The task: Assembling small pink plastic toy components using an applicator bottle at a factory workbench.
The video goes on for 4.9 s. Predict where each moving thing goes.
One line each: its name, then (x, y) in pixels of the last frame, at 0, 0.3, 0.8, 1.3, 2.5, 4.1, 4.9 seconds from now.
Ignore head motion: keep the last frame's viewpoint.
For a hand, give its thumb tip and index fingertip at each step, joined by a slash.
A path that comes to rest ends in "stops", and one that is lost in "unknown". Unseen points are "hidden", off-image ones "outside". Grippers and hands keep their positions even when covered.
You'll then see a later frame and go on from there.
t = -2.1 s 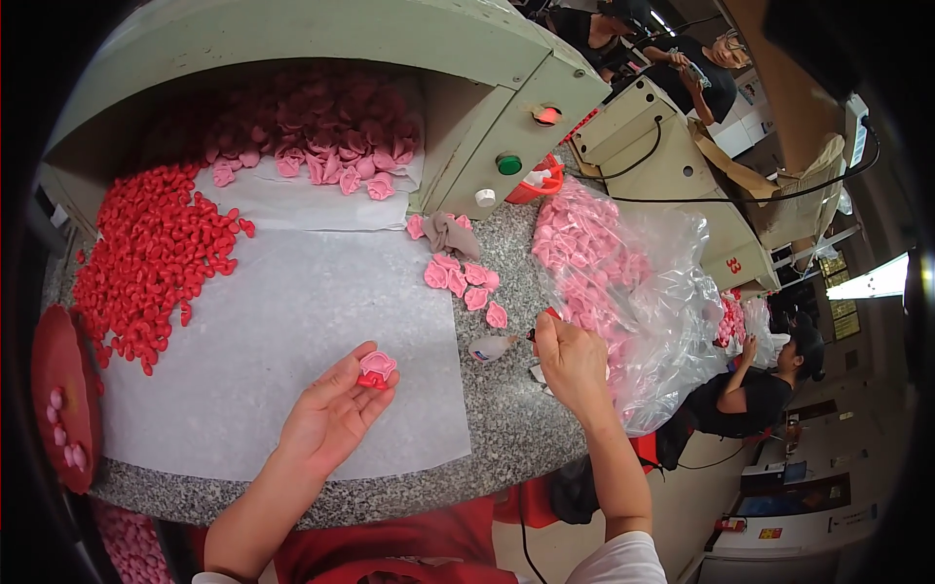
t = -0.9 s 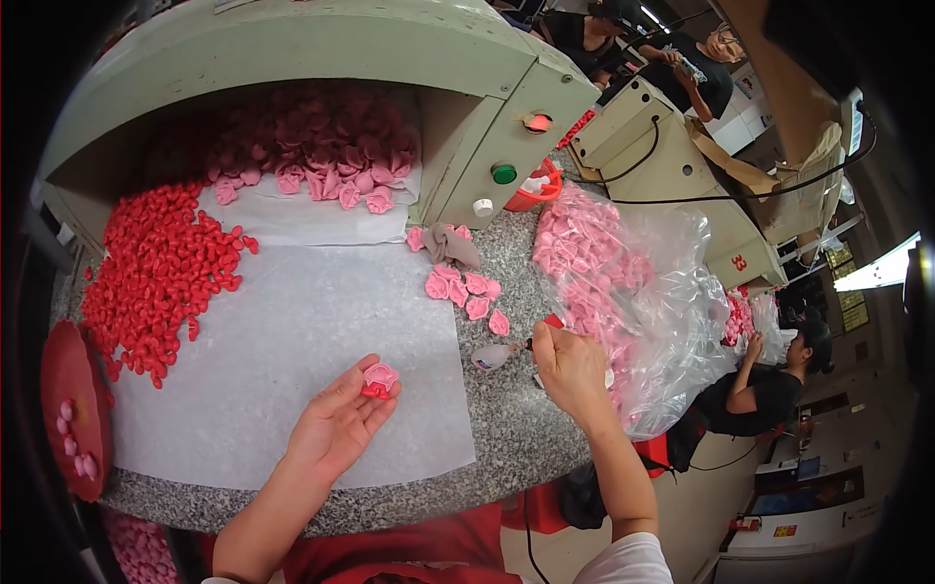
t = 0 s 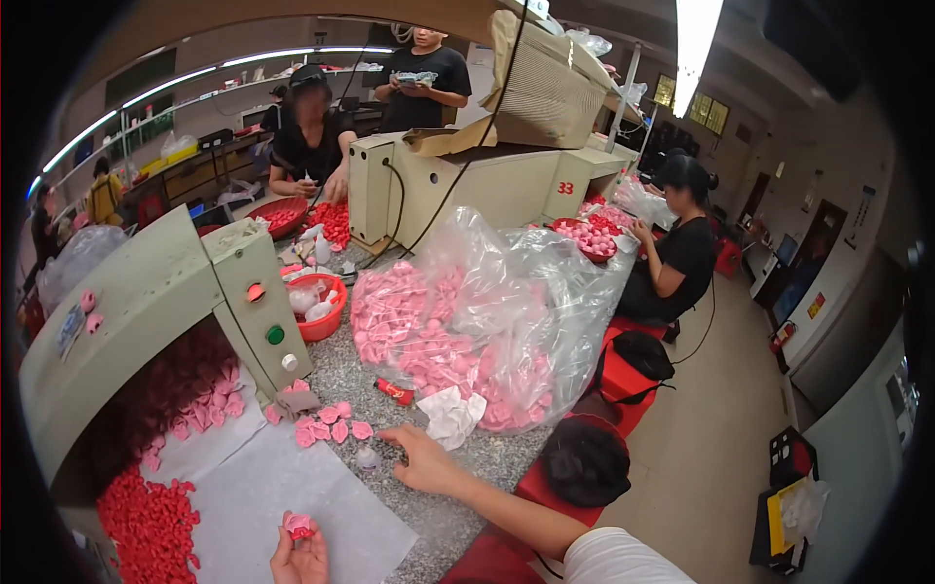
pink toy body with red feet: (301, 527) (296, 519) (287, 501) (283, 506) (276, 522) stops
translucent glue applicator bottle: (367, 458) (370, 453) (530, 515) hidden (392, 493) (291, 496) hidden
left hand: (278, 526)/(286, 513) (276, 519)/(286, 509) (267, 503)/(278, 492) (264, 509)/(276, 499) (254, 524)/(263, 506) (260, 531)/(270, 513) (265, 529)/(275, 513)
right hand: (392, 458)/(385, 433) (371, 464)/(378, 439) (522, 517)/(528, 506) (472, 511)/(483, 508) (401, 496)/(371, 476) (301, 505)/(288, 499) unknown

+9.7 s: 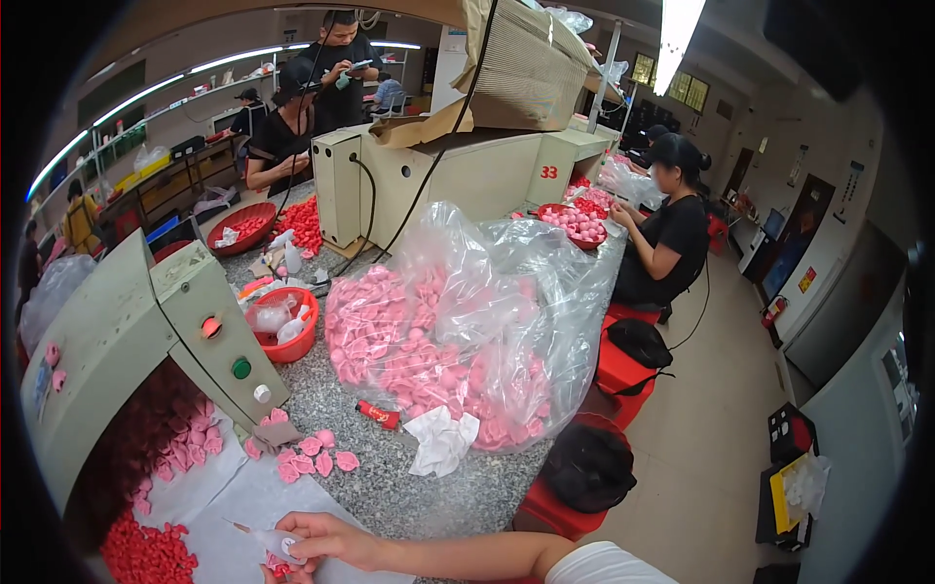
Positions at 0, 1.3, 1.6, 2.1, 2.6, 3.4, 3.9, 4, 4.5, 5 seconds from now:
pink toy body with red feet: (278, 565) (300, 547) (300, 544) (285, 542) (303, 546) (298, 563) (297, 562) (295, 563) (289, 565) (284, 566)
translucent glue applicator bottle: (283, 545) (311, 523) (310, 516) hidden hidden (366, 486) stops
left hand: (267, 567)/(273, 563) (279, 559)/(288, 537) (278, 551)/(289, 532) (273, 534)/(278, 526) (291, 544)/(294, 537) (285, 560)/(288, 553) (280, 559)/(286, 550) (278, 560)/(283, 550) (268, 565)/(278, 550) (261, 572)/(268, 550)
right hand: (293, 548)/(276, 540) (315, 541)/(293, 523) (306, 537)/(284, 512) (343, 497)/(342, 461) outside unknown

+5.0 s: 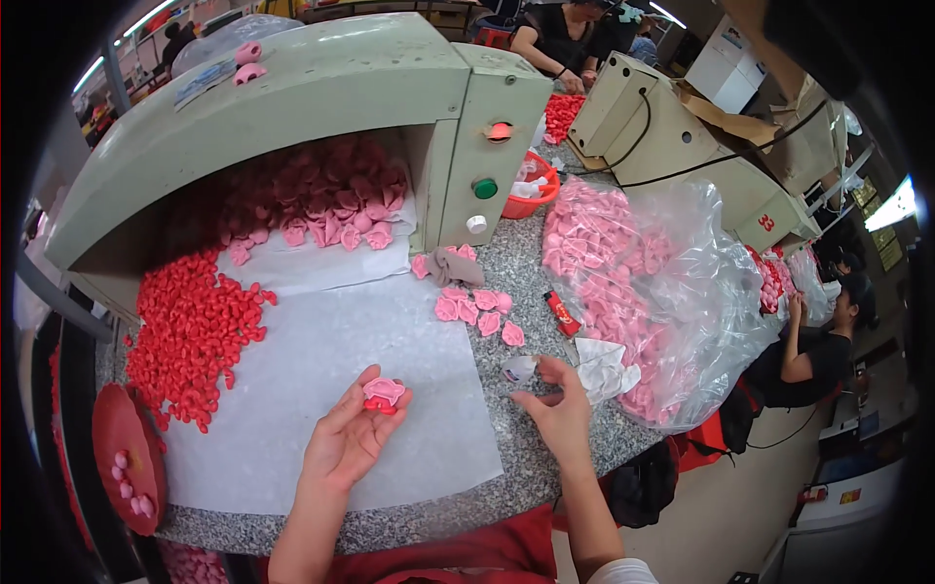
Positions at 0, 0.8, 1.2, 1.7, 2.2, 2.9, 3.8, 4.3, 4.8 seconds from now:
pink toy body with red feet: (383, 394) (400, 400) (403, 402) (404, 404) (407, 406) (405, 408) (403, 409) (397, 407) (395, 405)
translucent glue applicator bottle: (519, 369) (457, 460) (453, 463) (450, 462) (449, 465) (451, 461) (460, 456) (468, 452) (473, 451)
left hand: (353, 386)/(375, 369) (370, 396)/(393, 375) (372, 398)/(396, 377) (374, 400)/(398, 378) (377, 403)/(400, 380) (375, 404)/(400, 383) (375, 406)/(395, 382) (369, 404)/(389, 378) (367, 402)/(386, 378)
right hand: (529, 386)/(548, 365) (444, 462)/(449, 430) (443, 461)/(443, 436) (441, 460)/(446, 438) (442, 464)/(442, 438) (443, 460)/(444, 434) (450, 449)/(452, 423) (459, 450)/(459, 425) (465, 449)/(466, 427)

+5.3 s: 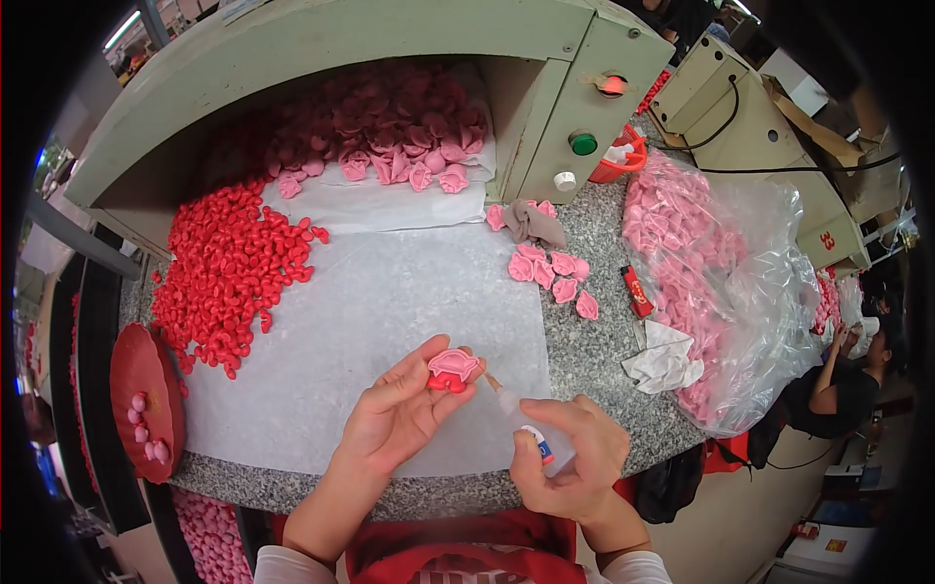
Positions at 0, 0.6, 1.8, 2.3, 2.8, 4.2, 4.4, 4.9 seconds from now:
translucent glue applicator bottle: (536, 434) (532, 434) (518, 457) (513, 455) (518, 456) (515, 442) (569, 378) (626, 297)
right hand: (531, 431)/(539, 408) (526, 434)/(532, 409) (514, 454)/(519, 425) (504, 450)/(513, 422) (510, 452)/(516, 426) (506, 436)/(514, 405) (559, 377)/(574, 346) (623, 309)/(636, 292)

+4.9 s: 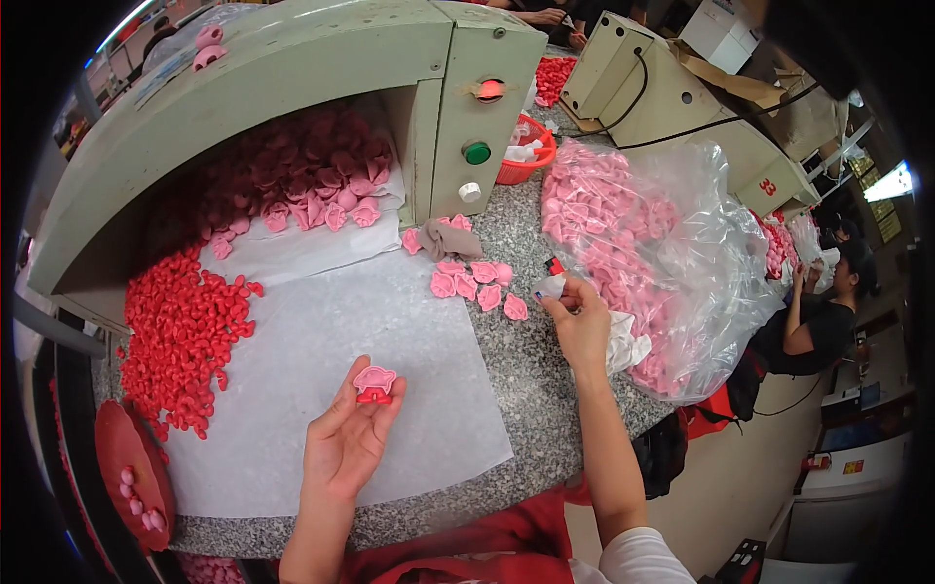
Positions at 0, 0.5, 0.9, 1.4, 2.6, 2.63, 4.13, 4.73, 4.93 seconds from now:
pink plastic toy shell piece: (516, 308) (517, 314) (471, 362) (471, 369) (455, 379) (456, 380) (458, 371) stops
left hand: (345, 386)/(365, 359) (340, 384)/(359, 356) (341, 379)/(356, 356) (337, 382)/(356, 361) (335, 374)/(340, 370) stops
right hand: (553, 301)/(563, 281) (511, 324)/(515, 308) (460, 366)/(459, 352) (458, 384)/(462, 361) (446, 395)/(459, 377) (446, 394)/(458, 377) (447, 385)/(466, 371) stops

